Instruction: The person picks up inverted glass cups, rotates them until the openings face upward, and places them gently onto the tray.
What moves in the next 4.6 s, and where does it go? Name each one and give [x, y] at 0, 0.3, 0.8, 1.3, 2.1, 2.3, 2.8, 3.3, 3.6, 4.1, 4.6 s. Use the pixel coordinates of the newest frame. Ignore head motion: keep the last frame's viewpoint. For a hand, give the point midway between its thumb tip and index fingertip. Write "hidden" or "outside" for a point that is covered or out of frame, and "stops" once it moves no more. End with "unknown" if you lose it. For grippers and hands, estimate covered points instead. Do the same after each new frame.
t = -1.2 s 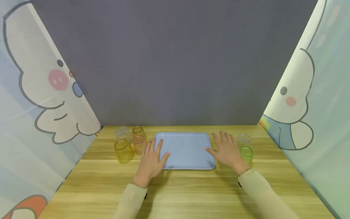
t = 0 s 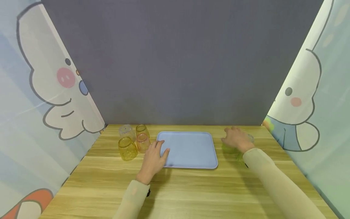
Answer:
green glass cup: [230, 148] [230, 148] [229, 147] [227, 145] [224, 139] [222, 138] [217, 136] [212, 136] [210, 135] [203, 138] [197, 142]
left hand: [166, 148] [167, 147] [168, 148] [167, 147] [169, 144] [170, 143] [168, 141] [169, 140] [170, 139] [173, 139] [176, 139]
right hand: [226, 136] [228, 139] [229, 140] [228, 137] [227, 133] [226, 133] [221, 133] [217, 132] [215, 132] [209, 136] [203, 140]

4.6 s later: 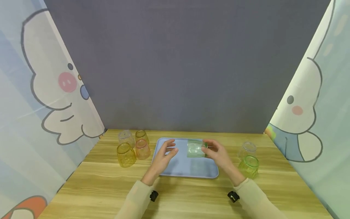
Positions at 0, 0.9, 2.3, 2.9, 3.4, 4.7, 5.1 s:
green glass cup: [197, 148] [189, 151] [177, 151] [171, 148] [166, 144] [163, 137] [163, 138]
left hand: [175, 146] [180, 148] [172, 148] [168, 146] [165, 143] [165, 135] [166, 137]
right hand: [203, 147] [195, 149] [206, 153] [217, 156] [227, 157] [244, 160] [246, 161]

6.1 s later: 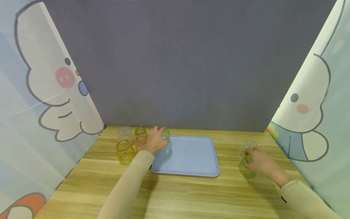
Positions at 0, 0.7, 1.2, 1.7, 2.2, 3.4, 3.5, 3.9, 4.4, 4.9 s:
green glass cup: [247, 167] [247, 166] [245, 167] [241, 164] [237, 161] [225, 151] [224, 151] [219, 149] [213, 147] [208, 146]
left hand: [166, 134] [167, 132] [165, 132] [165, 133] [165, 136] [167, 140] [167, 140] [168, 142] [172, 143] [175, 143]
right hand: [248, 162] [247, 162] [246, 162] [242, 159] [237, 156] [227, 146] [227, 146] [223, 145] [219, 145] [217, 144]

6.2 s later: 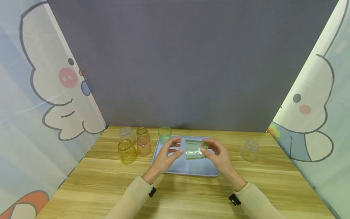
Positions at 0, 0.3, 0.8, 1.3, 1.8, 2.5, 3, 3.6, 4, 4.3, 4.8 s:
green glass cup: [196, 150] [193, 150] [190, 151] [189, 151] [188, 150] [182, 148] [177, 146] [173, 146] [171, 146] [169, 146] [166, 146]
left hand: [182, 146] [182, 147] [182, 147] [183, 148] [181, 147] [178, 144] [177, 144] [174, 144] [173, 144] stops
right hand: [203, 148] [200, 149] [196, 149] [194, 150] [196, 149] [201, 150] [206, 152] [214, 150] [219, 149] [222, 147] [226, 145]

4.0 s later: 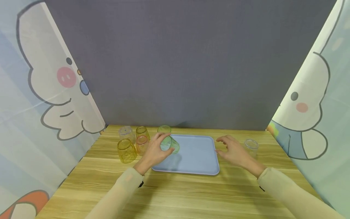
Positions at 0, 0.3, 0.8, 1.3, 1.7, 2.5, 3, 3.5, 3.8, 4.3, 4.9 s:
green glass cup: [170, 145] [169, 145] [166, 145] [163, 145] [162, 145] stops
left hand: [172, 143] [171, 143] [169, 143] [167, 142] stops
right hand: [218, 148] [221, 146] [225, 144] [231, 143] [234, 142] [242, 142] [247, 144] [248, 145] [248, 145] [248, 145] [246, 142]

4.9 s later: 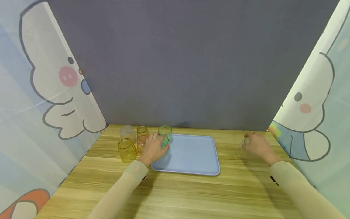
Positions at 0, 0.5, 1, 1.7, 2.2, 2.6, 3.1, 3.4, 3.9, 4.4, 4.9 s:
clear glass cup: [245, 149] [241, 144] [236, 141] [228, 138] [224, 137] [217, 138] [210, 140] [205, 142] [199, 145] [195, 147] [191, 149]
left hand: [167, 142] [166, 141] [167, 140] [170, 139] [172, 139] [175, 138] [178, 140] [180, 141] [183, 143] [185, 144] [185, 146]
right hand: [247, 143] [244, 140] [239, 136] [234, 134] [231, 133] [226, 135] [219, 138] [214, 140] [207, 142] [203, 145] [199, 147]

